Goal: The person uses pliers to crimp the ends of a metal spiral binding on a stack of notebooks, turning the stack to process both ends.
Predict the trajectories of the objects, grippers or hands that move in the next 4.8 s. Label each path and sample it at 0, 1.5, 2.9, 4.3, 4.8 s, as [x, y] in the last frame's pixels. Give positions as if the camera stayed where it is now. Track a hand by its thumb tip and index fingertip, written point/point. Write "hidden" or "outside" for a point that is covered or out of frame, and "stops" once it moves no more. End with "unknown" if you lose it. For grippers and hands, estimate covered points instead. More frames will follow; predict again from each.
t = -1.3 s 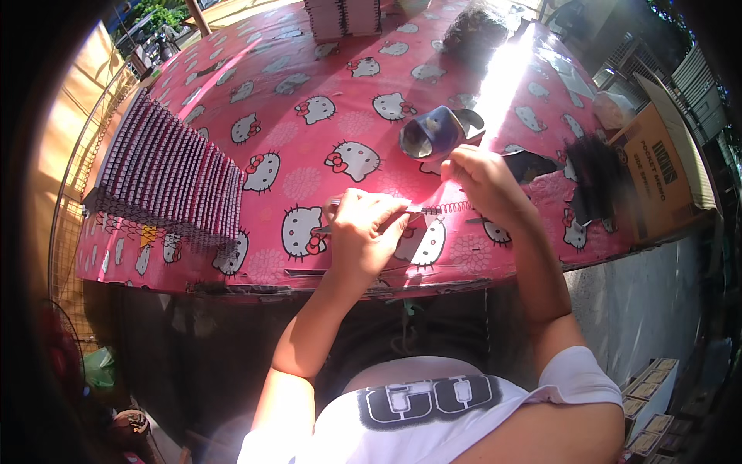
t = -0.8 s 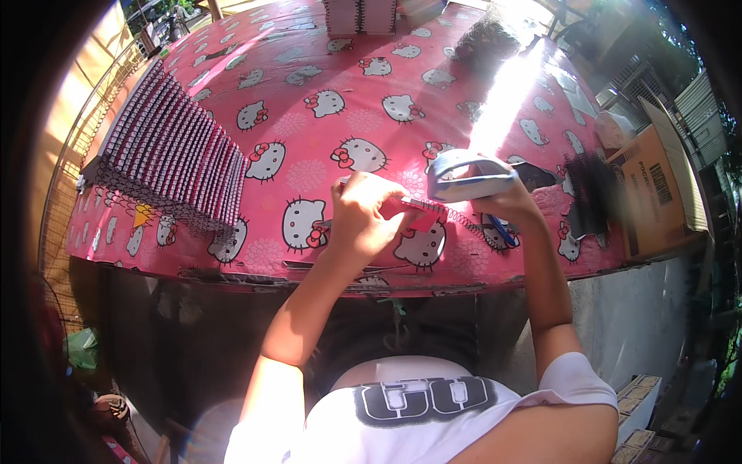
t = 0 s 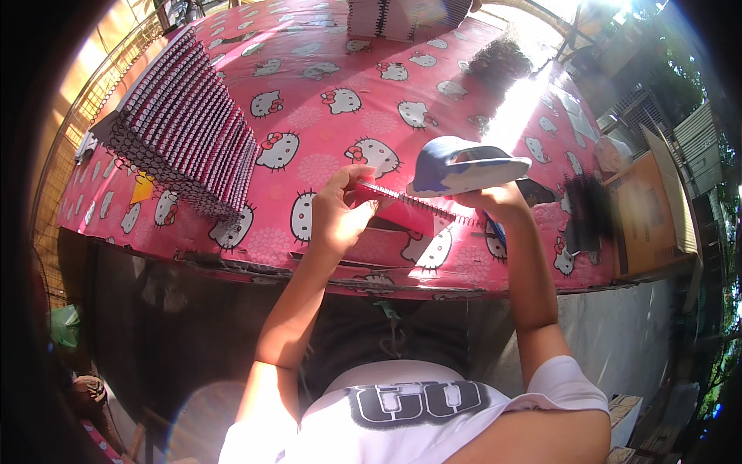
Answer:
blue slide sandal: [466, 168] [470, 140] stops
blue-handled pliers: [496, 233] [425, 266] [486, 231] [122, 104] [144, 99]
red spiral notebook: [397, 211] [390, 208] [116, 81] stops
left hand: [379, 198]/[375, 177] [387, 244]/[393, 230] [60, 156]/[62, 144] [124, 122]/[117, 126] [120, 118]/[109, 138]
right hand: [457, 196]/[448, 161] [435, 271]/[419, 274] [424, 168]/[436, 107] [159, 123]/[187, 80] [161, 126]/[215, 78]

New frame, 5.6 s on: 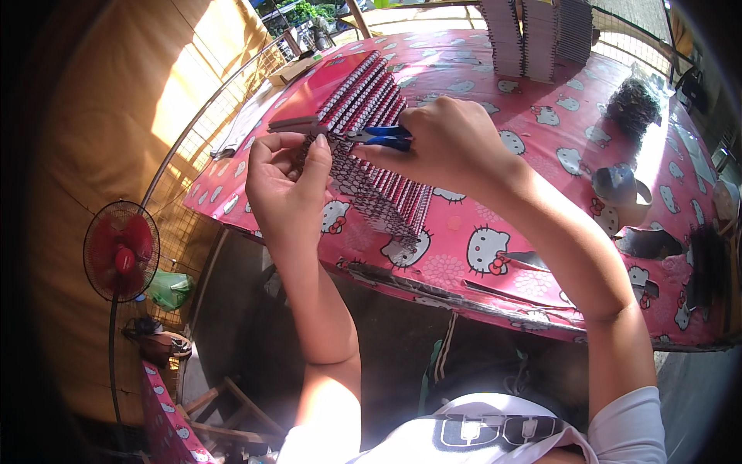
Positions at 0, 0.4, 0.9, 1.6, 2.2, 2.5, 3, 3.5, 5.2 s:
blue-handled pliers: [378, 137] [386, 140] [383, 143] [388, 148] [402, 153] [393, 162] [402, 169] [418, 174] [407, 189]
bunch of black spiral wire offcuts: [303, 153] [313, 155] [316, 156] [318, 157] [315, 172] [317, 175] [323, 183] [331, 190] [343, 201]
left hand: [320, 136]/[299, 137] [335, 144]/[311, 141] [338, 149]/[315, 141] [336, 151]/[313, 142] [339, 157]/[321, 151] [343, 157]/[323, 152] [352, 167]/[330, 159] [359, 176]/[337, 170] [370, 190]/[348, 181]
right hand: [368, 164]/[424, 146] [374, 165]/[424, 147] [373, 165]/[425, 141] [384, 177]/[427, 151] [391, 172]/[443, 161] [387, 184]/[434, 169] [395, 191]/[442, 175] [408, 190]/[453, 179] [404, 215]/[439, 195]

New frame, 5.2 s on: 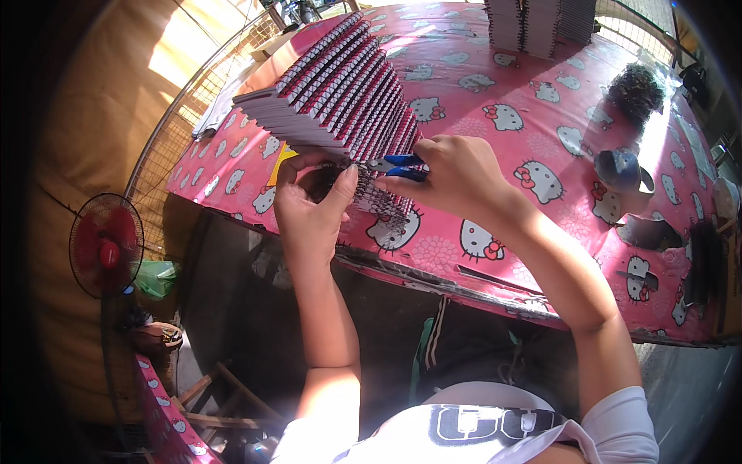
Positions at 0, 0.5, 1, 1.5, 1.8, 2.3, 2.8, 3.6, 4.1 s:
blue-handled pliers: [394, 166] [393, 164] [399, 172] [409, 178] [400, 177] [405, 179] [415, 190] [411, 197] [420, 200]
bunch of black spiral wire offcuts: [322, 181] [323, 181] [325, 187] [327, 193] [338, 193] [338, 195] [334, 203] [345, 207] [344, 211]
left hand: [352, 167]/[327, 157] [352, 165]/[329, 158] [356, 172]/[329, 163] [356, 178]/[327, 169] [364, 179]/[337, 171] [365, 182]/[339, 173] [361, 189]/[338, 179] [371, 195]/[348, 181] [371, 198]/[347, 189]
right hand: [391, 194]/[431, 172] [390, 191]/[430, 160] [396, 194]/[438, 176] [401, 197]/[443, 182] [394, 198]/[436, 180] [402, 200]/[440, 185] [411, 212]/[449, 198] [411, 216]/[446, 206] [416, 217]/[448, 205]

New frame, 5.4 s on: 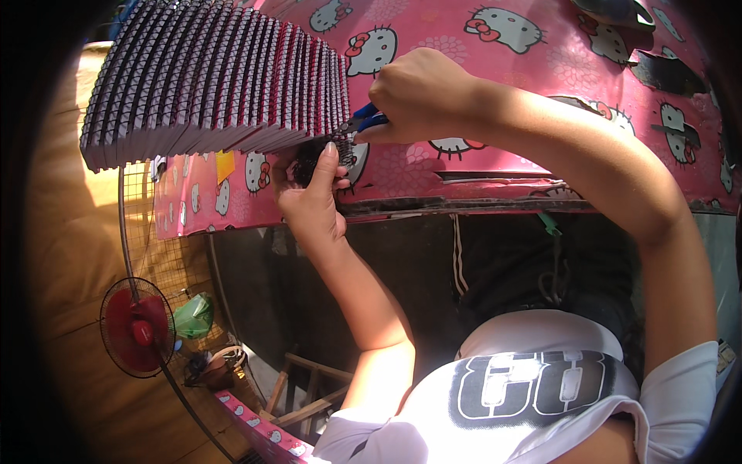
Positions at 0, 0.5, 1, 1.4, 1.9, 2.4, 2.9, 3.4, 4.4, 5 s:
blue-handled pliers: [363, 118] [355, 114] [375, 112] [364, 118] [362, 120] [371, 119] [371, 119] [514, 39] [652, 29] [507, 11]
bunch of black spiral wire offcuts: [312, 164] [314, 163] [314, 166] [319, 162] [317, 166] [323, 168] [325, 162] [364, 154] hidden hidden
left hand: [329, 144]/[301, 143] [333, 142]/[305, 143] [327, 144]/[303, 144] [338, 144]/[307, 144] [341, 147]/[314, 144] [346, 150]/[316, 147] [348, 149]/[316, 148] [393, 143]/[358, 135] unknown
right hand: [372, 139]/[394, 110] [361, 132]/[383, 85] [379, 129]/[399, 83] [372, 141]/[397, 100] [372, 132]/[384, 88] [376, 130]/[397, 91] [379, 131]/[393, 96] [516, 51]/[545, 63] [658, 14]/[633, 24] outside

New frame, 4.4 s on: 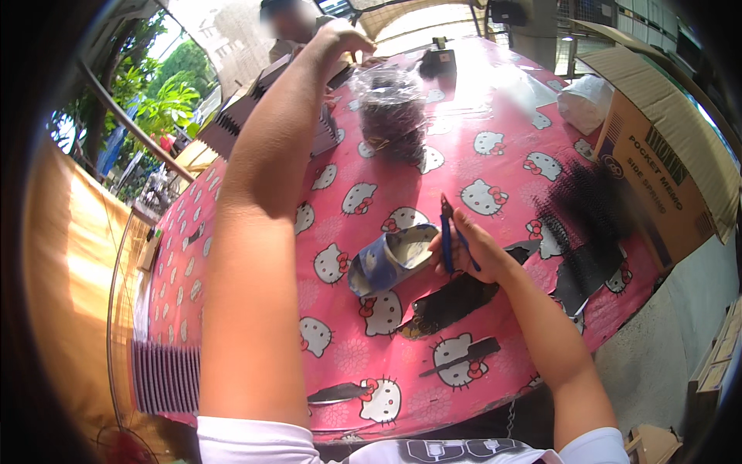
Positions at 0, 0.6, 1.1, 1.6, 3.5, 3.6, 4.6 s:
blue-handled pliers: [452, 235] [273, 368] [160, 395] [168, 399] [181, 401] [186, 397] [195, 403]
left hand: [380, 54]/[363, 48] [124, 344]/[126, 305] [143, 344]/[147, 326] [150, 365]/[153, 365] [133, 360]/[161, 363] [133, 358]/[162, 366] [139, 360]/[162, 371]
right hand: [457, 209]/[432, 246] [268, 367]/[270, 354] [169, 402]/[150, 382] [172, 412]/[165, 390] [181, 409]/[192, 393] [185, 411]/[190, 390] [187, 406]/[206, 399]

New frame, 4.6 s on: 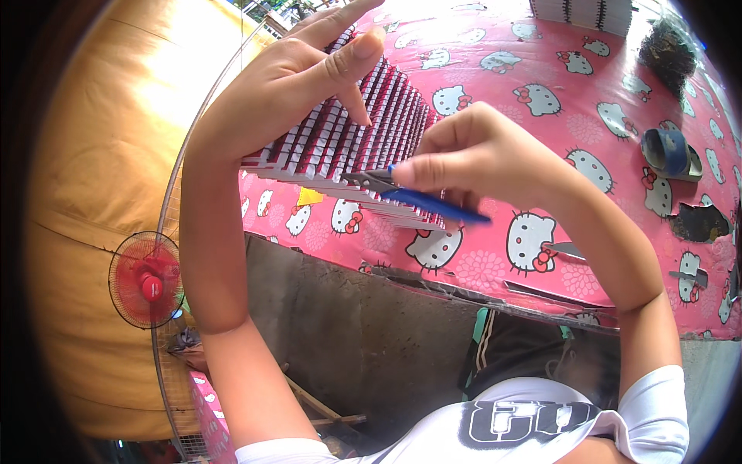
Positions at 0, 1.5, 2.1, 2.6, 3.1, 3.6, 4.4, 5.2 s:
blue-handled pliers: [406, 191] [425, 174] [428, 187] [419, 185] [415, 199] [420, 202] [405, 193] [436, 191]
left hand: [370, 34]/[355, 110] [324, 176]/[372, 152] [330, 175]/[377, 147] [324, 178]/[364, 146] [337, 175]/[377, 147] [343, 180]/[385, 157] [347, 183]/[383, 158] [349, 175]/[390, 152]
right hand: [398, 188]/[421, 193] [415, 203]/[433, 163] [427, 215]/[435, 165] [415, 210]/[421, 162] [403, 200]/[423, 201] [408, 203]/[434, 204] [412, 204]/[442, 202] [437, 214]/[447, 170]

